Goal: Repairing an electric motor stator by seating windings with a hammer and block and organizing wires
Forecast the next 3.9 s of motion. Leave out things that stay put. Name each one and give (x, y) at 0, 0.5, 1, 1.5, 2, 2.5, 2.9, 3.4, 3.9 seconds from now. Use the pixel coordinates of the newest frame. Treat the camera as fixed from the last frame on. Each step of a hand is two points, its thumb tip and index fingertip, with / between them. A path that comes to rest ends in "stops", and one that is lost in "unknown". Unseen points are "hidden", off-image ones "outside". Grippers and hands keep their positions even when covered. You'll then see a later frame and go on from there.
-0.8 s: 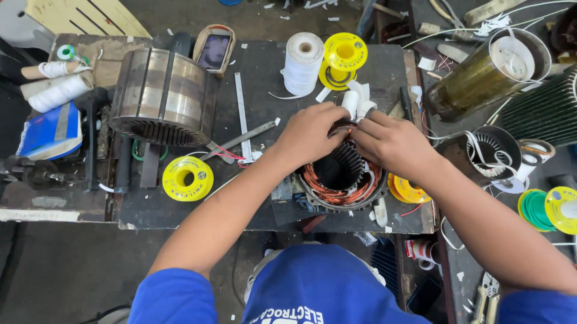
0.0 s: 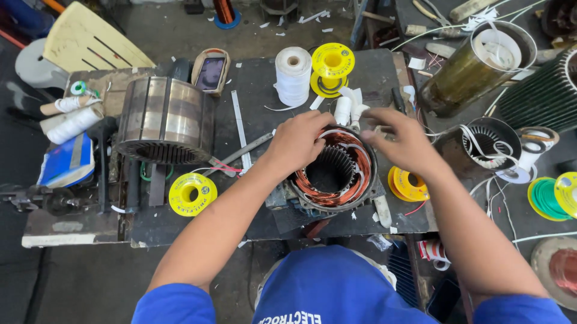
left hand: (320, 142)/(331, 124) (319, 136)/(321, 138) (318, 141)/(324, 128) (312, 146)/(325, 118) (315, 142)/(325, 121) (317, 141)/(330, 123) (322, 139)/(329, 123) (326, 141)/(332, 119) (308, 142)/(306, 117)
right hand: (363, 134)/(363, 115) (339, 136)/(334, 131) (340, 137)/(337, 122) (323, 149)/(334, 120) (323, 141)/(332, 106) (347, 127)/(345, 101) (342, 145)/(336, 122) (360, 141)/(352, 112) (388, 141)/(379, 125)

